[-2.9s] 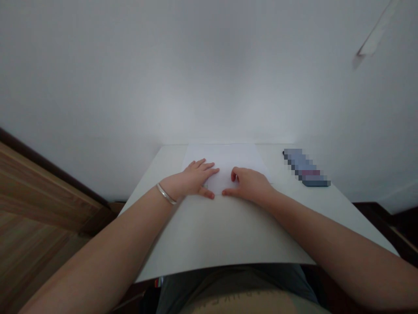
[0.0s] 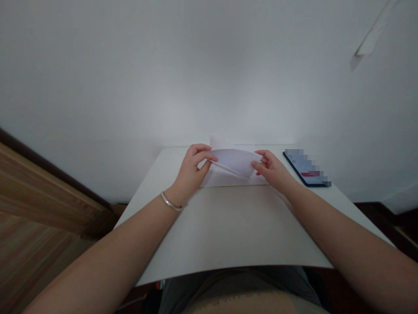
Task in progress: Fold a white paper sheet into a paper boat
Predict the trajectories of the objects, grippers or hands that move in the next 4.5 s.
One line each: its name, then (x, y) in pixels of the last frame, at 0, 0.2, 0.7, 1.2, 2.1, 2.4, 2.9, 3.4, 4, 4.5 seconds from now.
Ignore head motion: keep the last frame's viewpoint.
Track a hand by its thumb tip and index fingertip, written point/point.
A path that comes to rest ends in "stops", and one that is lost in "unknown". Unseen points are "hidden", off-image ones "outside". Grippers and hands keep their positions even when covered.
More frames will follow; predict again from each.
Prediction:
white paper sheet: (233, 160) (232, 166) (228, 167) (226, 165) (232, 174) (234, 173) (235, 172) stops
left hand: (211, 160)/(216, 162) (208, 162)/(213, 163) (195, 162)/(205, 160) (206, 166)/(209, 153) (214, 164)/(218, 164) (220, 175)/(222, 174) (225, 193)/(221, 191) (227, 190)/(225, 193) (225, 187)/(226, 189) (225, 188)/(226, 188)
right hand: (251, 163)/(252, 157) (250, 166)/(253, 156) (250, 172)/(245, 169) (254, 179)/(241, 169) (253, 192)/(232, 188) (256, 192)/(235, 191) (251, 194)/(242, 193) (247, 179)/(254, 186) (246, 174)/(257, 178) (242, 172)/(247, 176)

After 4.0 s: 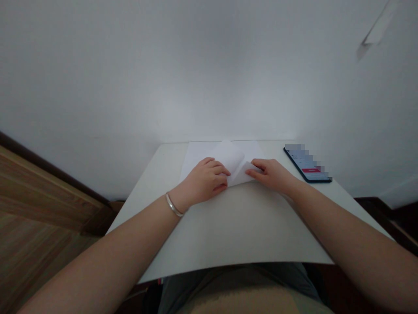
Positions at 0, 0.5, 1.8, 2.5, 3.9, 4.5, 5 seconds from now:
left hand: (226, 186)/(226, 187) (226, 186)/(226, 186) (229, 183)/(234, 181) (226, 181)/(234, 178) (226, 183)/(221, 178) (228, 183)/(236, 172) (228, 182)/(235, 179)
right hand: (247, 172)/(258, 176) (243, 170)/(248, 174) (244, 168)/(241, 169) (237, 174)/(241, 169) (234, 176)/(240, 168) (234, 176)/(240, 168) (244, 168)/(242, 168)

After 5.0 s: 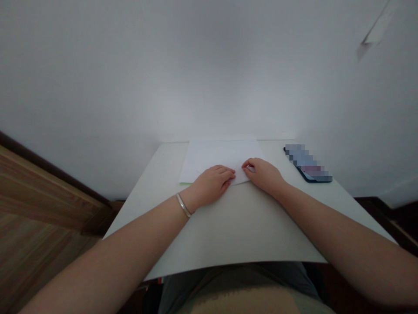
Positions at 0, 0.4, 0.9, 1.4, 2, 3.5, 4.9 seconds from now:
left hand: (229, 182)/(236, 179) (231, 181)/(238, 174) (232, 182)/(237, 173) (227, 183)/(237, 174) (227, 184)/(238, 172) (226, 178)/(234, 171) unknown
right hand: (245, 168)/(243, 168) (245, 169)/(242, 169) (238, 184)/(231, 185) (239, 188)/(231, 189) (253, 184)/(249, 187) (239, 172)/(238, 166) (256, 174)/(259, 174)

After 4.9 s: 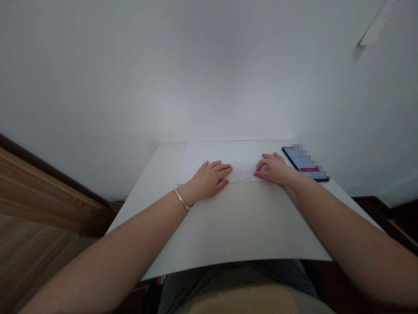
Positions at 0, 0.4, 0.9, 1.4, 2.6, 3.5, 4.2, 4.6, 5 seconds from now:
white paper sheet: (238, 167) (236, 165) (236, 167) (238, 167) (237, 169) (242, 152) (233, 159) (234, 172) (234, 169)
right hand: (255, 173)/(258, 173) (237, 181)/(235, 184) (234, 180)/(242, 182) (250, 177)/(257, 175) (259, 176)/(264, 176) (260, 152)/(267, 134) (252, 162)/(250, 153) (255, 160)/(252, 151) (253, 165)/(256, 146)

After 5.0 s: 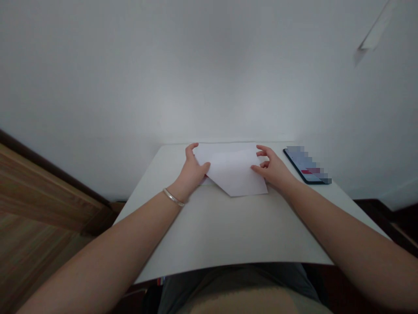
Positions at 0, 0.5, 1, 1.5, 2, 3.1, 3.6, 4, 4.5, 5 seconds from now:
left hand: (210, 164)/(196, 145) (215, 169)/(215, 154) (225, 186)/(230, 171) (225, 186)/(229, 171) (229, 192)/(229, 169) (229, 196)/(233, 172) (228, 198)/(233, 175) (229, 195)/(232, 177) stops
right hand: (252, 167)/(256, 148) (254, 165)/(255, 149) (260, 162)/(249, 162) (262, 175)/(247, 172) (251, 187)/(244, 189) (250, 185)/(245, 187) (248, 177)/(258, 181) (247, 173)/(252, 178) (245, 173)/(246, 175) (243, 170)/(245, 172)

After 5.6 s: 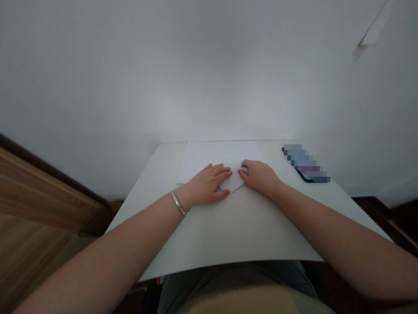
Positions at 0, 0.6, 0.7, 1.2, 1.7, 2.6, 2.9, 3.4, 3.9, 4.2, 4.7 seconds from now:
right hand: (240, 170)/(243, 171) (240, 170)/(242, 171) (240, 170)/(242, 170) (240, 173)/(238, 170) (236, 181)/(234, 182) (230, 191)/(237, 183) (233, 191)/(240, 181) (241, 185)/(247, 178) (252, 180)/(259, 176) (256, 178)/(263, 177) (261, 175)/(263, 176)

